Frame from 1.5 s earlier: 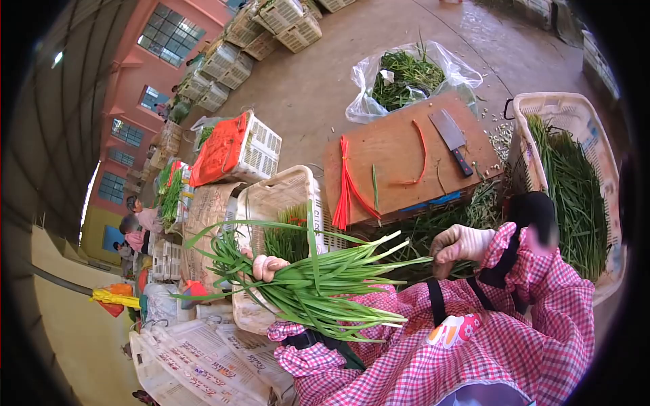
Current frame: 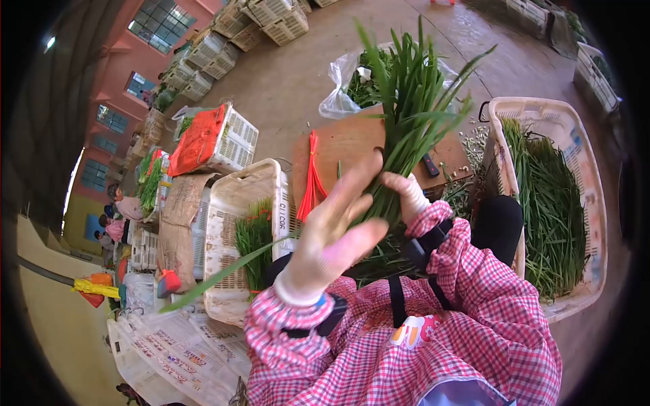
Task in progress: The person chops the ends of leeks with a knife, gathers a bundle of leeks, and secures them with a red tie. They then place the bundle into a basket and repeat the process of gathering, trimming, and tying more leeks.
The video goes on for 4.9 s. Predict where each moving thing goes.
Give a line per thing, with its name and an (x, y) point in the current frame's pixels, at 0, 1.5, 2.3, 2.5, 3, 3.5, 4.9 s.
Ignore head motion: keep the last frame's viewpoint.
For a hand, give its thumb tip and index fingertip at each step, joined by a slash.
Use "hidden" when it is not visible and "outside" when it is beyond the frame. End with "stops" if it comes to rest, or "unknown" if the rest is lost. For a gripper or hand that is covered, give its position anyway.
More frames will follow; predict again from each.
bunch of green leeks: (406, 132) (353, 169) (363, 166) stops
left hand: (376, 233)/(366, 163) (357, 205)/(378, 202) (359, 206)/(380, 203) (360, 207)/(380, 204) (362, 206)/(381, 204) (366, 207)/(382, 203) (369, 212)/(384, 208)
right hand: (383, 178)/(376, 159) (385, 178)/(382, 181) (364, 241)/(362, 242) (371, 240)/(368, 239) (398, 205)/(403, 200) (408, 209)/(410, 209) (388, 222)/(393, 217)

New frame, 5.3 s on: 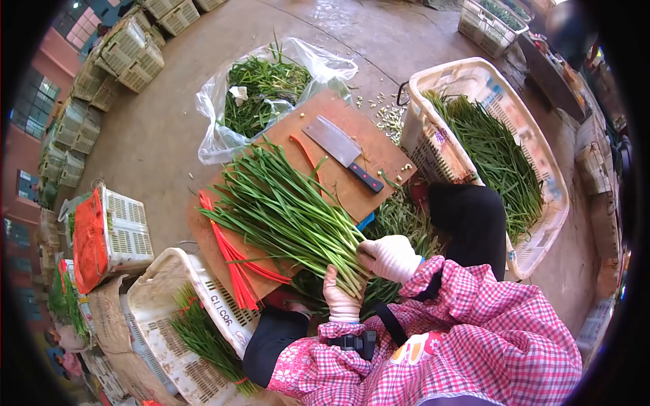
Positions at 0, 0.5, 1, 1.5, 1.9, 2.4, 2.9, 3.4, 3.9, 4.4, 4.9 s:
bunch of green leeks: (289, 213) (286, 214) (286, 213) (286, 214) (279, 218) (277, 214) (270, 253) (257, 305) (391, 193) (400, 211) (384, 149)
left hand: (329, 265)/(343, 251) (335, 265)/(346, 252) (333, 264)/(348, 254) (337, 267)/(345, 254) (333, 263)/(340, 264) (337, 266)/(343, 264) (343, 292)/(332, 280) (323, 330)/(328, 323) (342, 291)/(322, 269) (354, 320)/(346, 289) (335, 333)/(294, 299)
right hand: (360, 257)/(363, 252) (347, 244)/(353, 238) (350, 264)/(352, 256) (352, 287)/(351, 278) (403, 266)/(402, 259) (356, 250)/(355, 246) (353, 298)/(357, 290) (366, 351)/(366, 339) (375, 321)/(338, 291) (389, 219)/(374, 222) (375, 247)/(354, 215)

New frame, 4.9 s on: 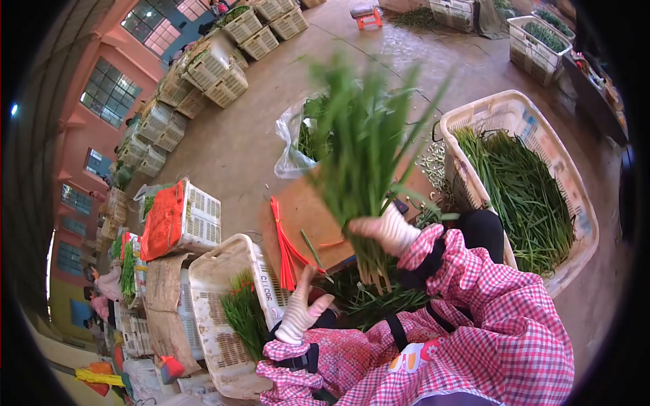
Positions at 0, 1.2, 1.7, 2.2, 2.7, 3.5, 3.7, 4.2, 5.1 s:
bunch of green leeks: (364, 173) (230, 205) (256, 310) (263, 306) (266, 309) (271, 319) (280, 318) (272, 330) (267, 320)
left hand: (330, 298)/(312, 269) (274, 211)/(247, 193) (230, 305)/(229, 297) (231, 323)/(232, 317) (233, 322)/(237, 317) (231, 338)/(231, 330) (231, 334)/(225, 323) (221, 344)/(211, 328) (217, 308)/(215, 291)
right hand: (351, 228)/(345, 210) (268, 213)/(259, 215) (315, 280)/(314, 273) (326, 262)/(325, 258) (347, 316)/(341, 299) (402, 306)/(394, 289) (348, 313)/(339, 301) (377, 311)/(372, 310) (369, 303)/(356, 284)

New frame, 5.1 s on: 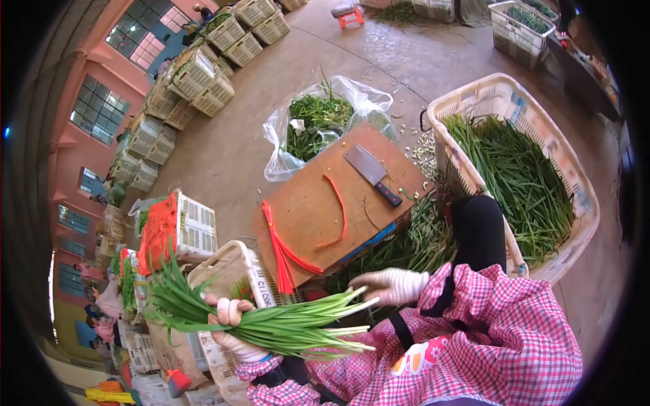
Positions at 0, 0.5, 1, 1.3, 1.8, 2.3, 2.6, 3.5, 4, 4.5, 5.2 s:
bunch of green leeks: (262, 325) (290, 281) (295, 262) (297, 265) (283, 263) (277, 267) (273, 274) (293, 215) (317, 198) (330, 198) (330, 198)
cleaver with dark handle: (372, 173) (370, 169) (374, 206) (421, 170) (380, 160) (373, 163) stops
single red tie: (343, 213) (343, 213) (343, 213) (343, 213) (343, 213) (343, 213) (343, 213) (347, 214) (355, 212) (365, 200) (366, 196)
left hand: (210, 316)/(207, 298) (250, 264)/(253, 251) (265, 244)/(271, 233) (263, 247)/(269, 238) (258, 250)/(259, 245) (254, 255)/(257, 250) (246, 259)/(252, 250) (279, 189)/(287, 185) (307, 176)/(314, 180) (285, 222)/(282, 222) (335, 244)/(328, 254)
right hand: (368, 301)/(354, 282) (386, 201)/(379, 177) (382, 239)/(384, 226) (415, 204)/(420, 190) (392, 188)/(393, 168) (379, 186)/(384, 175) (342, 189)/(354, 184) (351, 196)/(352, 197) (357, 199)/(358, 199) (359, 200)/(358, 198) (381, 266)/(381, 261)

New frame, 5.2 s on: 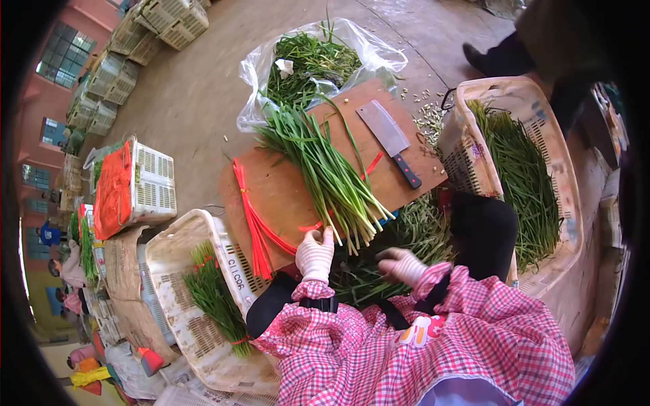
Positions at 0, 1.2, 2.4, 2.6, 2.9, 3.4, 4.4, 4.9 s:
bunch of green leeks: (327, 173) (327, 173) (327, 173) (323, 163) (315, 168) (323, 168) (323, 164) (304, 164)
single red tie: (368, 171) (366, 172) (369, 167) (369, 167) (323, 223) (369, 169) (367, 168) (346, 178)
left hand: (328, 229)/(318, 236) (337, 220)/(336, 229) (340, 222)/(338, 226) (341, 221)/(339, 225) (342, 219)/(340, 226) (341, 222)/(340, 225) (310, 221)/(318, 226) (299, 219)/(307, 228)
right hand: (381, 260)/(378, 251) (362, 254)/(356, 257) (371, 238)/(361, 239) (358, 230)/(354, 237) (351, 196)/(341, 198) (363, 237)/(362, 215) (381, 240)/(379, 232) (344, 214)/(348, 195)

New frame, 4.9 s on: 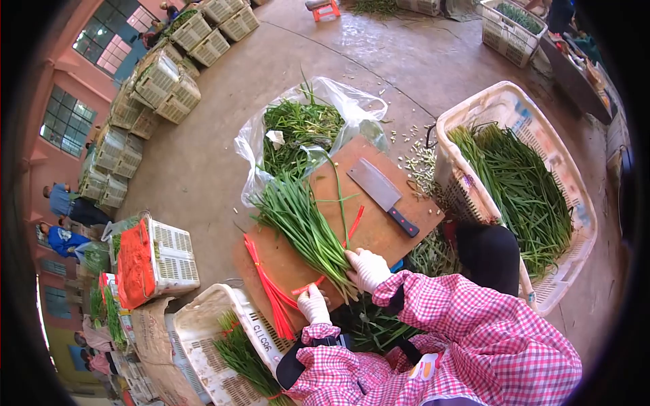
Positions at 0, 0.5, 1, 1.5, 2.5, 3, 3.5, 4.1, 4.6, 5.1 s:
left hand: (311, 283)/(320, 290) (304, 283)/(311, 285) (299, 283)/(305, 285) (353, 275)/(338, 251) (359, 266)/(345, 244) (358, 263)/(345, 244) (356, 263)/(344, 243) (385, 292)/(376, 273) (495, 299)/(489, 307) (524, 273)/(524, 276)
right hand: (350, 274)/(350, 257) (356, 218)/(357, 212) (369, 229)/(371, 228) (333, 181)/(332, 181) (310, 163)/(306, 158) (256, 204)/(261, 195) (277, 150)/(281, 137) outside (576, 242)/(577, 223) (499, 172)/(505, 149)

